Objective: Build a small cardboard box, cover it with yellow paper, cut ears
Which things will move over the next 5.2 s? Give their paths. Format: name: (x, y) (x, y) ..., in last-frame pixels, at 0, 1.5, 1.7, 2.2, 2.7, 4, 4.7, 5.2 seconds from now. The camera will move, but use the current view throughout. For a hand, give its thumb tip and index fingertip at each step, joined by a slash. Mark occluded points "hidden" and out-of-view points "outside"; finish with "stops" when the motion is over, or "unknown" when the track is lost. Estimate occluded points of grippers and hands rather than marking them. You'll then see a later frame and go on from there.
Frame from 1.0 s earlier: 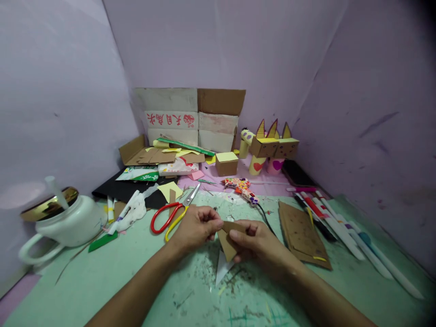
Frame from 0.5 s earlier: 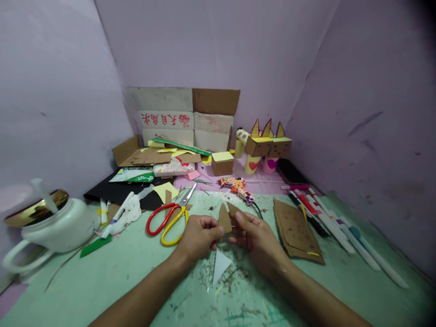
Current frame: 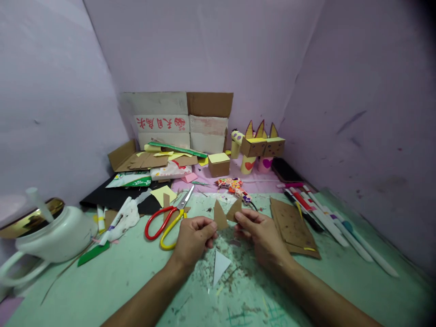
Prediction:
cardboard triangle with blue back: (220, 216) (221, 217) (224, 217) (226, 220) (227, 222) (238, 231) (225, 245) (229, 228)
left hand: (219, 224)/(217, 234) (221, 225)/(215, 230) (224, 226)/(217, 231) (226, 229)/(221, 236) (226, 230)/(221, 237) (224, 242)/(229, 239) (216, 235)/(215, 236) (222, 228)/(220, 234)
right hand: (233, 214)/(234, 215) (226, 228)/(221, 218) (224, 228)/(223, 222) (226, 231)/(227, 224) (228, 228)/(231, 230) (238, 232)/(236, 230) (228, 245)/(223, 234) (228, 233)/(232, 232)

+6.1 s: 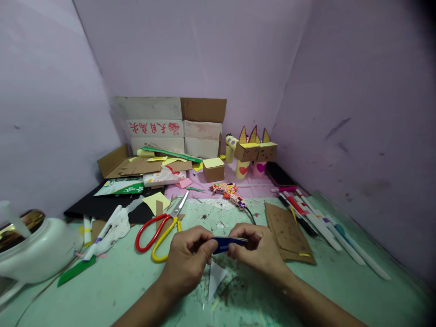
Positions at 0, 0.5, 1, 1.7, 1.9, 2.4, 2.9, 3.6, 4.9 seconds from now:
scissors with red and yellow handles: (166, 224) (166, 224) (166, 224) (166, 224) (166, 224) (166, 224) (166, 224) (173, 216) (163, 225)
cardboard triangle with blue back: (225, 243) (219, 245) (221, 245) (221, 242) (220, 243) (220, 243) (224, 235) (232, 225) (217, 244)
left hand: (217, 240)/(215, 251) (214, 247)/(212, 250) (218, 245)/(215, 250) (214, 260)/(210, 265) (213, 260)/(208, 265) (211, 258)/(206, 264) (216, 251)/(215, 260) (181, 226)/(178, 219) (207, 237)/(205, 242)
right hand: (227, 247)/(230, 246) (226, 253)/(227, 250) (221, 249)/(223, 248) (221, 240)/(223, 238) (220, 241)/(222, 237) (220, 243)/(222, 236) (224, 237)/(228, 234) (235, 226)/(239, 223) (221, 253)/(220, 250)

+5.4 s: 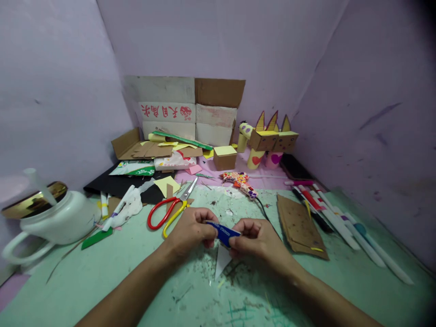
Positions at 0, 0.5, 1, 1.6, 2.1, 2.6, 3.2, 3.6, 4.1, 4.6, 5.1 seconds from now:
scissors with red and yellow handles: (174, 206) (174, 206) (174, 206) (185, 199) (211, 223) (218, 227) (226, 233) stops
cardboard triangle with blue back: (225, 233) (230, 234) (237, 225) (245, 217) (255, 211) (263, 213) (264, 217) (263, 218) (266, 216) (259, 217) (256, 221)
left hand: (218, 234)/(219, 228) (222, 243)/(221, 240) (217, 229)/(214, 225) (178, 213)/(178, 195) (211, 227)/(220, 213) unknown
right hand: (228, 242)/(232, 240) (232, 236)/(234, 236) (238, 220)/(237, 220) (250, 213)/(248, 210) (261, 209)/(259, 205) (265, 214)/(261, 211) (267, 219)/(262, 215) (267, 218)/(264, 218) (266, 218)/(260, 214) (252, 220)/(248, 226) (252, 220)/(247, 227)

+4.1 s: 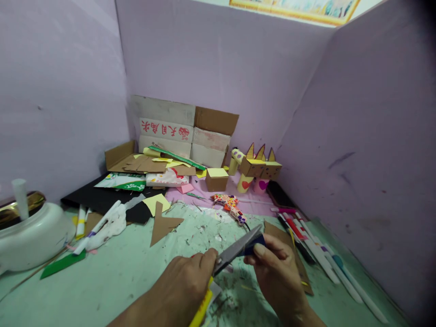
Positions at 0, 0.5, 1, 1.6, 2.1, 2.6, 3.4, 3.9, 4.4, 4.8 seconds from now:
scissors with red and yellow handles: (219, 263) (216, 259) (217, 261) (215, 262) (192, 243) (167, 215) (154, 233) stops
cardboard triangle with blue back: (255, 245) (249, 246) (245, 249) (243, 251) (232, 247) (230, 240) (219, 261) (217, 255) (215, 250) (218, 259)
left hand: (201, 279)/(216, 260) (200, 282)/(216, 248) (198, 277)/(213, 251) (188, 277)/(209, 258) (182, 251)/(190, 247) (170, 226)/(170, 217) (213, 251)/(212, 254) (218, 246)/(214, 247) (221, 253)/(213, 257) (230, 254)/(227, 251)
right hand: (255, 247)/(250, 242) (242, 248)/(237, 254) (242, 249)/(236, 256) (239, 251)/(233, 254) (238, 244)/(234, 243) (234, 237)/(235, 238) (219, 269)/(226, 269) (218, 259)/(219, 265) (222, 245)/(215, 258) (221, 260)/(211, 246)

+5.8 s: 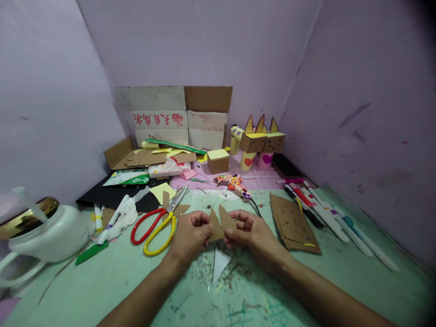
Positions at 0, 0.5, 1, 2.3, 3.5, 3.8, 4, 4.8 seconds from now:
cardboard triangle with blue back: (215, 226) (217, 226) (214, 225) (215, 224) (217, 228) (220, 233) (223, 233) (225, 228)
cardboard triangle with blue back: (226, 220) (228, 219) (225, 220) (221, 231) hidden hidden hidden hidden
left hand: (215, 226)/(212, 227) (222, 226)/(216, 227) (218, 223)/(214, 226) (220, 222)/(209, 222) (224, 226)/(215, 231) (225, 236)/(216, 239) (227, 232)/(220, 236) (225, 236)/(219, 244)
right hand: (222, 232)/(226, 220) (223, 232)/(222, 223) (229, 227)/(222, 219) (221, 238)/(215, 226) (221, 242)/(223, 237) (223, 238)/(226, 235) (226, 235)/(229, 233) (229, 230)/(231, 229)

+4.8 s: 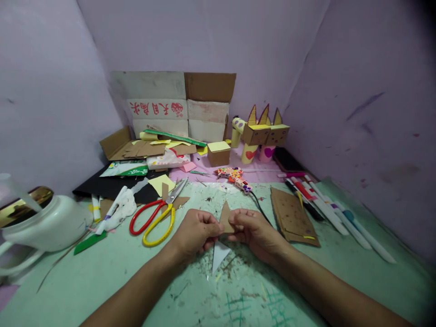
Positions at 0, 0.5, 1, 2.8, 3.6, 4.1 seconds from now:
scissors with red and yellow handles: (162, 211) (162, 211) (162, 211) (218, 229) (220, 232) (214, 228)
cardboard triangle with blue back: (225, 220) (229, 230) (231, 233) (239, 224) (239, 228) (233, 223)
left hand: (225, 228)/(219, 235) (220, 240)/(215, 247) (223, 245)/(217, 251) (209, 247)/(223, 215) (199, 245)/(219, 223) (203, 241)/(215, 234)
right hand: (229, 222)/(231, 221) (230, 226)/(233, 228) (233, 229)/(240, 230) (239, 221)/(241, 225) (242, 227)/(238, 231) (239, 217)/(242, 218)

